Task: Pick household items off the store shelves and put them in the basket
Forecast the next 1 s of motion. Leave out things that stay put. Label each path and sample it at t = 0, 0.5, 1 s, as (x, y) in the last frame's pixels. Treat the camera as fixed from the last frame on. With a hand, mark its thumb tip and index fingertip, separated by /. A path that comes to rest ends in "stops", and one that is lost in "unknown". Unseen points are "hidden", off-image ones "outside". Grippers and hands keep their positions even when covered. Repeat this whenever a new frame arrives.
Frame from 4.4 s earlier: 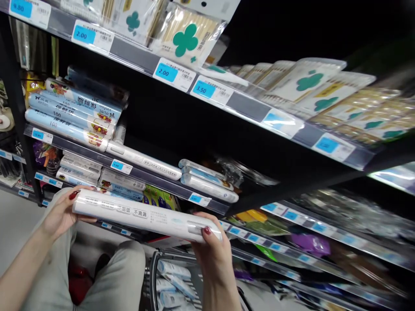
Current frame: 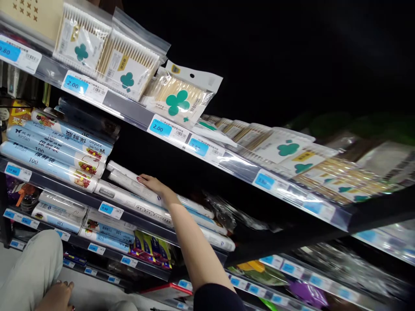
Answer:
right hand: (137, 178)/(137, 176) (136, 196)/(134, 183) (134, 176)/(131, 172)

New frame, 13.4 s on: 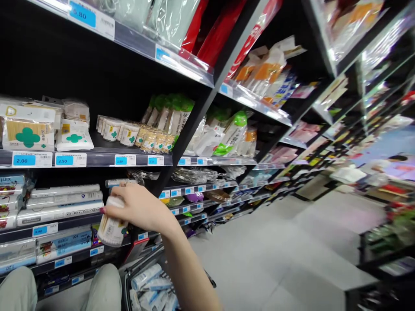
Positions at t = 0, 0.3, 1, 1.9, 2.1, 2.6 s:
round tub of cotton swabs: (114, 221) (95, 239) (87, 242) (83, 245) (83, 242) (91, 246)
right hand: (101, 208)/(113, 207) (87, 209)/(108, 220) (88, 227)/(83, 218) (110, 238)/(91, 218) (108, 256)/(92, 219) (105, 250)/(94, 221)

